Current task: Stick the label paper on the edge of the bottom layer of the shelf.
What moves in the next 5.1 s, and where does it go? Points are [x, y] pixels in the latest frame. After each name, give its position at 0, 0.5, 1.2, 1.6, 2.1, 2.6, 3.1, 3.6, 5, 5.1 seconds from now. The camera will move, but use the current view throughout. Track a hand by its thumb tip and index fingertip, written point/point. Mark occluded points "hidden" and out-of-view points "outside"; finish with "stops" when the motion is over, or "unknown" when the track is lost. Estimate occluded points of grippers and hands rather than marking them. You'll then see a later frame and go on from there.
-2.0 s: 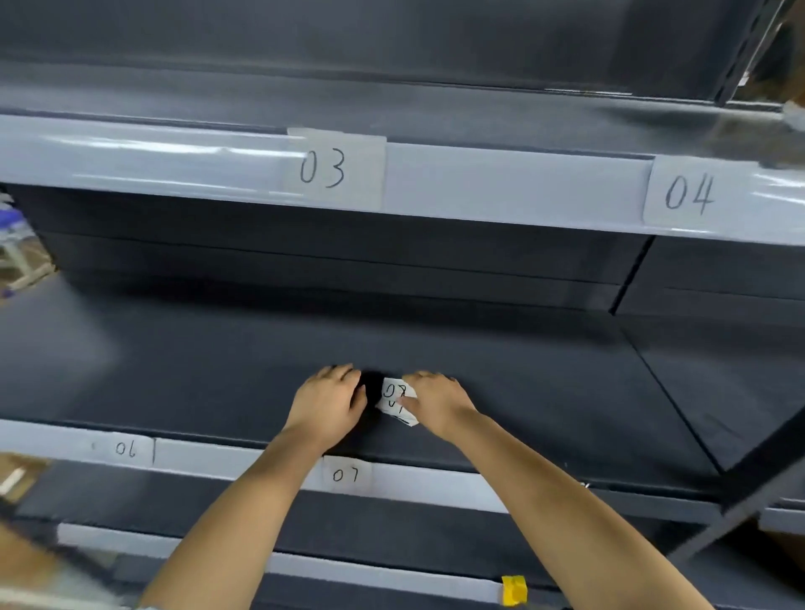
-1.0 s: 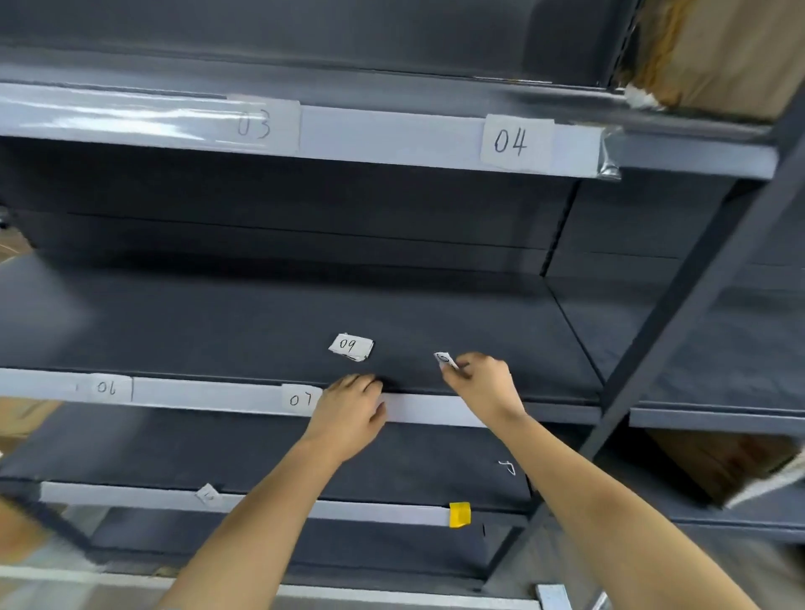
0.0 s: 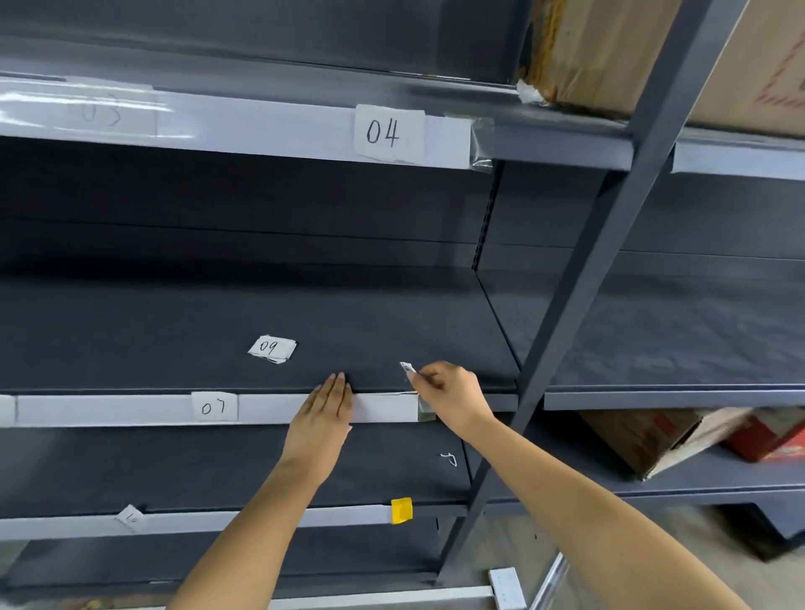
paper label marked 08: [409, 369] [412, 377] [365, 377] [366, 389] [375, 402] [376, 406] [375, 406] [369, 405] hidden hidden
paper label marked 09: [272, 348] [272, 348] [272, 348] [272, 348] [272, 348] [272, 348] [272, 348] [272, 348] [260, 335] [247, 332]
left hand: [332, 459]/[335, 404] [315, 466]/[330, 407] [321, 458]/[334, 411] [323, 452]/[335, 407] [324, 449]/[336, 407] [325, 448]/[336, 406] [323, 454]/[335, 408] [290, 456]/[290, 422] [183, 356]/[180, 336] [185, 338]/[186, 318]
right hand: [410, 369]/[420, 384] [408, 384]/[414, 371] [376, 379]/[381, 377] [385, 387]/[384, 391] [402, 390]/[390, 396] [394, 406]/[387, 390] [402, 419]/[387, 395] [374, 406]/[376, 386] [254, 341]/[272, 330] [239, 339]/[258, 327]

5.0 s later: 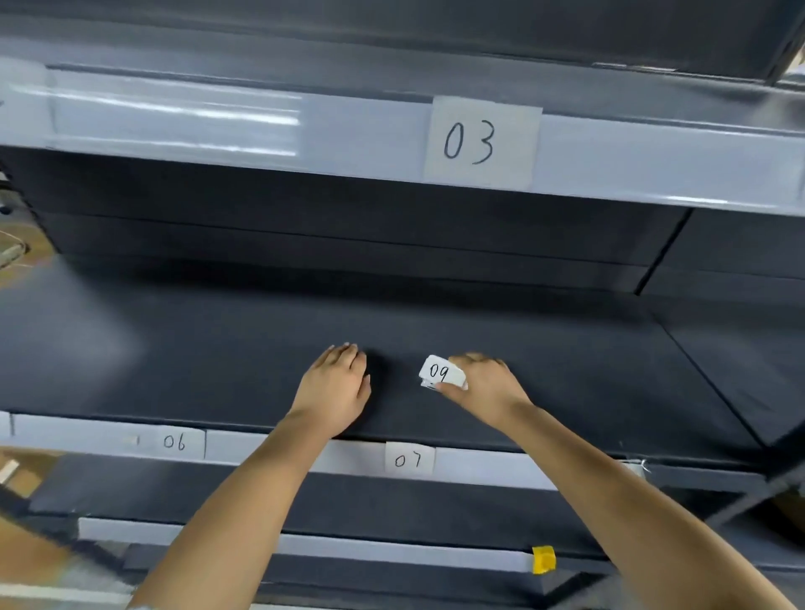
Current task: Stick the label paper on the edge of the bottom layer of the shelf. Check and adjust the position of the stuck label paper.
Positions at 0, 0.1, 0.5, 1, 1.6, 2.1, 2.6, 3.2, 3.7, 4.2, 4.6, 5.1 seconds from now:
paper label marked 09: [441, 372] [431, 369] [345, 379] [124, 488] [96, 564] [142, 527] [129, 504] [116, 503] [130, 517] [131, 522] [128, 523] [122, 525]
left hand: [357, 390]/[351, 366] [363, 371]/[358, 346] [300, 383]/[308, 354] [7, 543]/[9, 521] outside [50, 598]/[61, 567] [94, 549]/[105, 506] [95, 543]/[100, 509] [98, 536]/[102, 508] [97, 534]/[103, 508] [88, 542]/[100, 512] [94, 518]/[104, 492]
right hand: [438, 380]/[447, 364] [425, 378]/[436, 361] [334, 388]/[356, 379] [88, 505]/[147, 454] [66, 575]/[106, 542] [132, 533]/[141, 509] [128, 505]/[121, 501] [117, 504]/[111, 506] [131, 514]/[131, 515] [142, 520]/[135, 518] [140, 521]/[135, 512] [113, 532]/[122, 498]

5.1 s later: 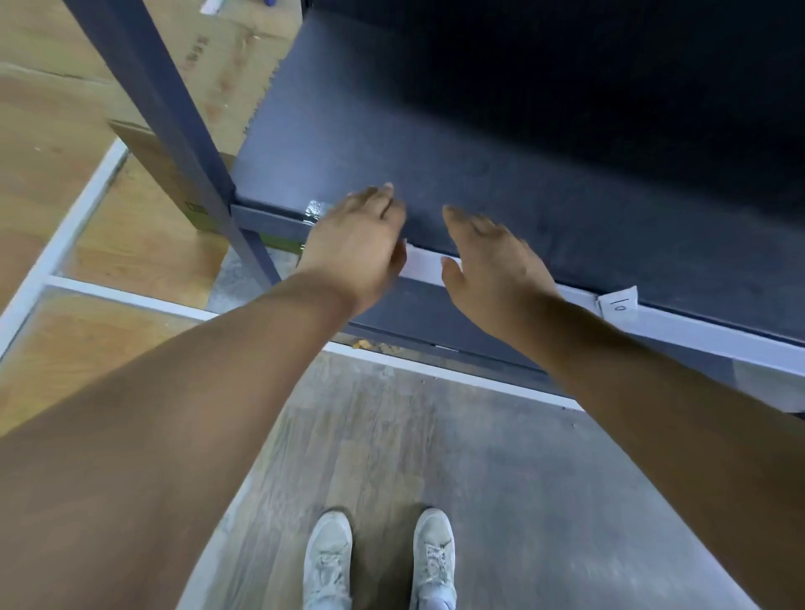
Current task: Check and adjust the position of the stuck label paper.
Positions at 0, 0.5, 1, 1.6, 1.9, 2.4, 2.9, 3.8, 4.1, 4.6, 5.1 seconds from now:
left hand: [398, 222]/[396, 182] [675, 318]/[723, 163] unknown
right hand: [449, 249]/[442, 196] outside unknown

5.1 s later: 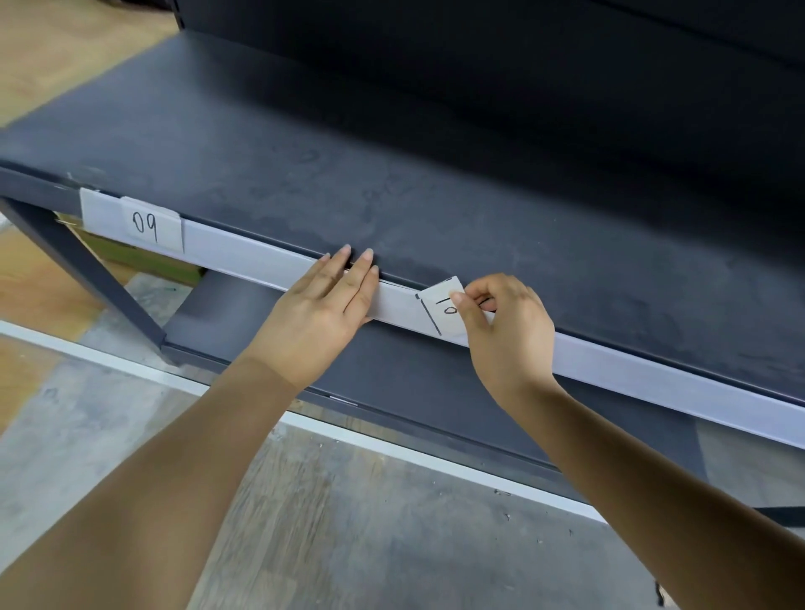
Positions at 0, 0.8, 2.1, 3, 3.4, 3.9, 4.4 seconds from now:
paper label marked 10: [443, 307] [425, 271] [400, 300] [411, 305] stops
left hand: [356, 300]/[362, 259] [353, 302]/[356, 272] [337, 328]/[355, 286] [375, 306]/[380, 248] [693, 355]/[744, 221] unknown
right hand: [460, 285]/[461, 297] [446, 261]/[443, 262] [437, 336]/[414, 285] [486, 342]/[488, 262] unknown

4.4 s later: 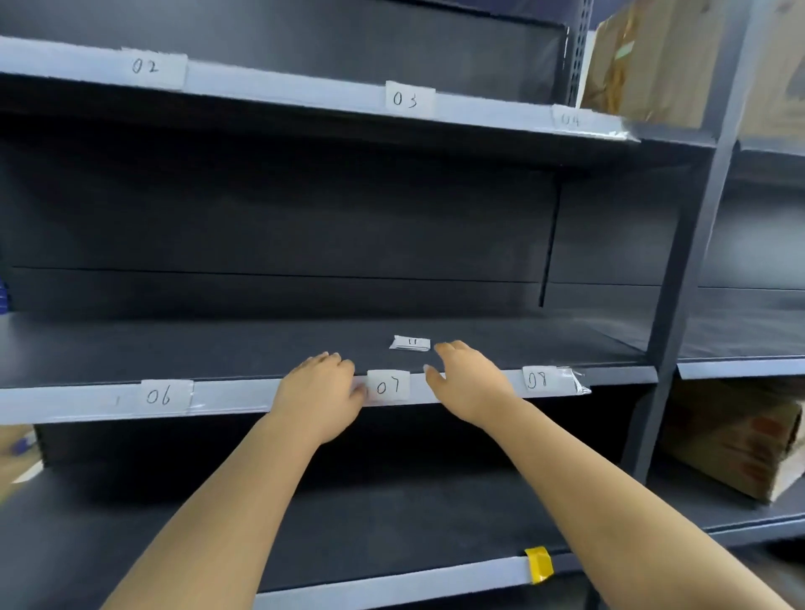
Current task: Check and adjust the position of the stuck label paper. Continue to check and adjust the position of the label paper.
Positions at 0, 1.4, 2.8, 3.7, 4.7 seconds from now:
paper label marked 11: [410, 342] [427, 363] [400, 572] [384, 561] [381, 584]
left hand: [362, 373]/[349, 369] [360, 373]/[349, 381] outside/[349, 568] outside/[346, 585] outside/[346, 583]
right hand: [427, 362]/[437, 352] [421, 364]/[435, 344] [403, 584]/[397, 553] [392, 553]/[390, 551] [391, 571]/[387, 574]

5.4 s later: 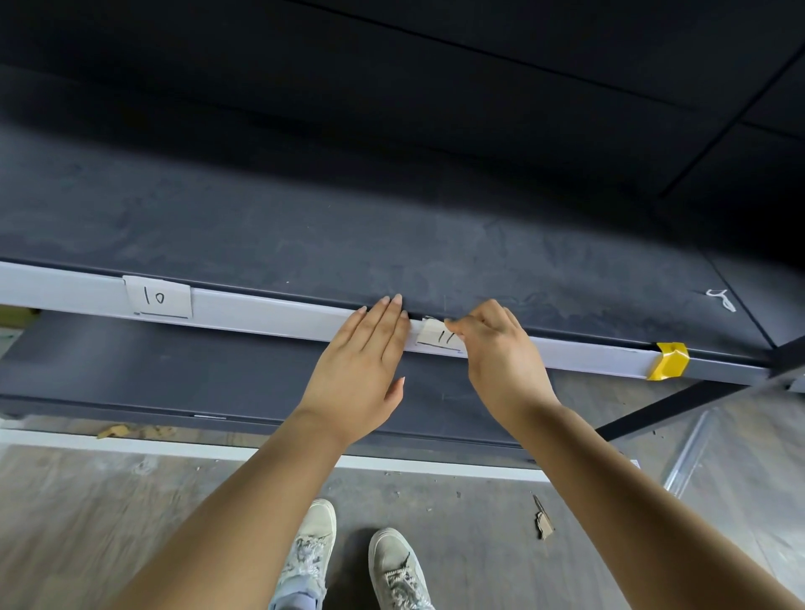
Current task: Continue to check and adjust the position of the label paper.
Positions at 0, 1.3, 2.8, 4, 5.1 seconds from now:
paper label marked 12: outside outside outside outside [672, 343]

